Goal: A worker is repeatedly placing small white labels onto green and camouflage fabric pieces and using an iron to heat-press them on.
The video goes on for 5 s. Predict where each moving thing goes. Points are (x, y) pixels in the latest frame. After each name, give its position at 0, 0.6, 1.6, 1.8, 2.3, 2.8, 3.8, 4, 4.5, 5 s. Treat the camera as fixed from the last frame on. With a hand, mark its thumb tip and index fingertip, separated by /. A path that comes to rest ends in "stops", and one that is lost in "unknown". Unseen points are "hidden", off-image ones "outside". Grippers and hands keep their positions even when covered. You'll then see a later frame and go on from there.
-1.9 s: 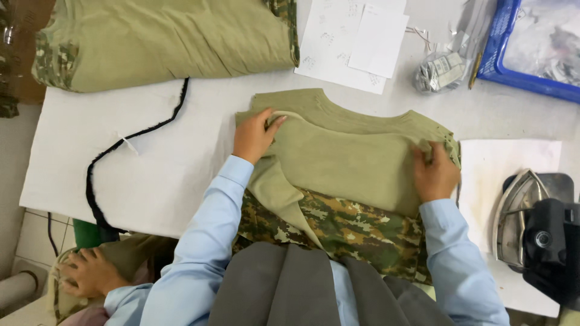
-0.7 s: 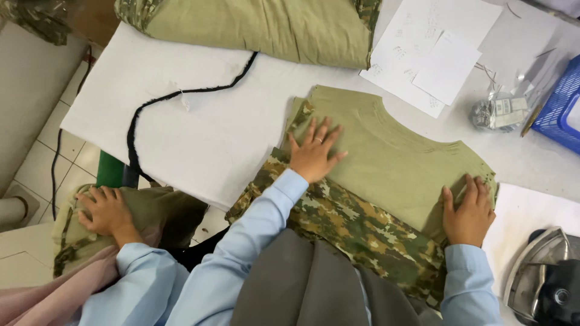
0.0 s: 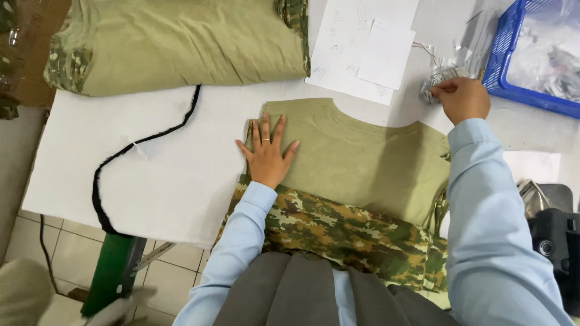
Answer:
black and steel steam iron: (551, 243) (551, 243) (551, 243) (551, 243) (551, 243) (506, 212) (532, 235) (538, 238) stops
green shirt panel: hidden hidden hidden hidden hidden hidden hidden hidden (341, 233) (347, 175)
small white label: hidden (448, 83) (345, 163) (344, 164) (344, 163) (344, 163) (344, 163) (344, 163) (344, 163) hidden
left hand: (299, 147)/(284, 122) (298, 148)/(284, 123) (335, 169)/(311, 130) (334, 169)/(311, 130) (319, 161)/(305, 133) (283, 143)/(276, 123) (262, 144)/(262, 125) (271, 152)/(266, 131) (335, 239)/(340, 229) (290, 136)/(283, 133)
right hand: (433, 94)/(438, 94) (449, 93)/(455, 86) (351, 172)/(372, 162) (350, 172)/(372, 163) (411, 177)/(430, 164) (500, 198)/(521, 190) (543, 207)/(577, 215) (502, 212)/(545, 198) (346, 252)/(364, 245) (434, 169)/(436, 165)

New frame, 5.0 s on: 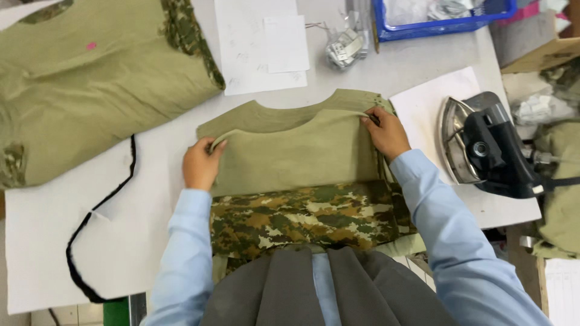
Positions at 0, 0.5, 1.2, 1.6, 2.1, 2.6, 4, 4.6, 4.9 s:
black and steel steam iron: (488, 148) (488, 148) (488, 148) (488, 148) (488, 148) (488, 148) (478, 147) (261, 149) (366, 133)
green shirt panel: (295, 161) (299, 151) (289, 152) stops
small white label: hidden hidden (362, 33) (264, 154) (279, 150) stops
left hand: (223, 147)/(217, 146) (233, 130)/(221, 123) (264, 163)/(255, 137) (268, 153)/(268, 144) (279, 157)/(272, 145) (276, 160)/(239, 131) (225, 154)/(207, 139) (199, 155)/(188, 142) (206, 154)/(195, 142)
right hand: (363, 123)/(365, 119) (363, 115)/(372, 104) (354, 31)/(358, 32) (314, 169)/(315, 147) (292, 158)/(297, 151) (294, 156)/(308, 144) (470, 136)/(475, 139) (238, 171)/(245, 146) (344, 128)/(356, 116)

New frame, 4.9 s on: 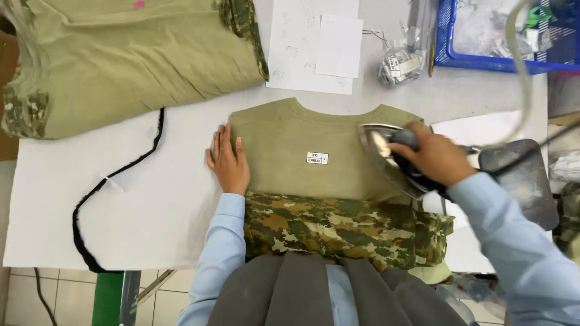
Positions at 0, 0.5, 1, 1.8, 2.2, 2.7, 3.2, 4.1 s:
black and steel steam iron: (415, 161) (537, 195) stops
green shirt panel: hidden hidden (327, 233) (326, 229) (328, 163) (327, 158) (323, 159) (323, 159)
small white label: hidden hidden hidden hidden hidden hidden (407, 63) (314, 160)
left hand: (240, 146)/(230, 131) (253, 152)/(240, 136) (334, 248)/(325, 235) (262, 228)/(264, 219) (270, 139)/(260, 140) (287, 155)/(269, 135) (277, 147)/(254, 127) (302, 165)/(271, 135)
right hand: (392, 152)/(404, 140) (548, 161)/(559, 178) (335, 243)/(336, 237) (402, 246)/(391, 232) (399, 144)/(402, 139) (390, 153)/(409, 131) (402, 66)/(412, 61) (326, 167)/(344, 162)

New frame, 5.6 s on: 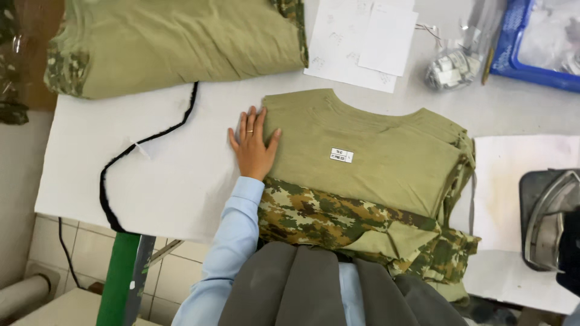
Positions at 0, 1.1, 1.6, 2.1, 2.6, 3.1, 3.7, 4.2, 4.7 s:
green shirt panel: hidden hidden (346, 231) (352, 223) (344, 232) (353, 167) (352, 161) stops
small white label: hidden hidden hidden hidden hidden hidden (460, 95) (375, 147) (362, 163)
left hand: (279, 137)/(265, 116) (263, 137)/(255, 122) (353, 245)/(354, 229) (345, 243)/(343, 229) (281, 225)/(284, 219) (296, 127)/(291, 126) (323, 154)/(318, 128) (311, 141)/(296, 116) (345, 179)/(341, 163)

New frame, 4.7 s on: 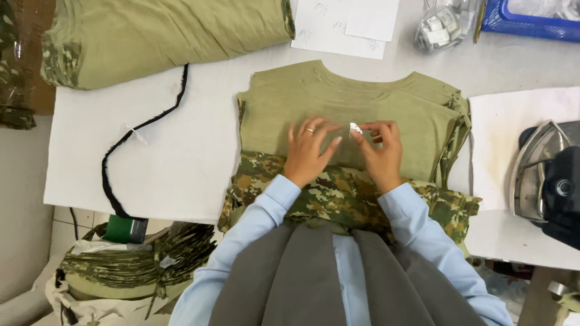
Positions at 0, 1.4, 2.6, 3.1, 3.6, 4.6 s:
black and steel steam iron: (551, 181) (551, 181) (551, 181) (551, 181) (557, 183) (568, 188)
small white label: (355, 129) (331, 122) (336, 130) stops
left hand: (339, 146)/(334, 131) (325, 136)/(298, 103) (325, 137)/(299, 101) (318, 128)/(297, 100) (273, 112)/(261, 93) (248, 111)/(245, 96)
right hand: (354, 139)/(362, 134) (346, 134)/(368, 127) (346, 140)/(370, 131) (389, 136)/(412, 124) unknown

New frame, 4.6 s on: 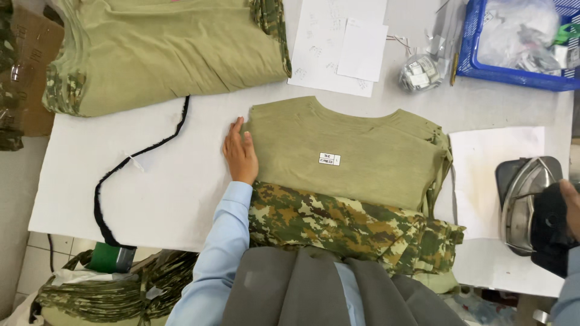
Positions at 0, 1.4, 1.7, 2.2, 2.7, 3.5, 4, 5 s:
small white label: hidden hidden hidden hidden (419, 76) (343, 151) (344, 152) (332, 156)
left hand: (245, 139)/(242, 124) (284, 126)/(279, 124) (288, 125)/(279, 117) (306, 145)/(295, 118) (304, 144)/(291, 118) (340, 165)/(339, 163) (344, 166)/(343, 165) (322, 163)/(293, 125)
right hand: (564, 168)/(545, 182) (410, 149)/(420, 147) (415, 146)/(426, 142) (418, 78)/(426, 76) (416, 82)/(426, 74) (367, 170)/(367, 163) (349, 167)/(360, 154) (341, 166)/(360, 161)

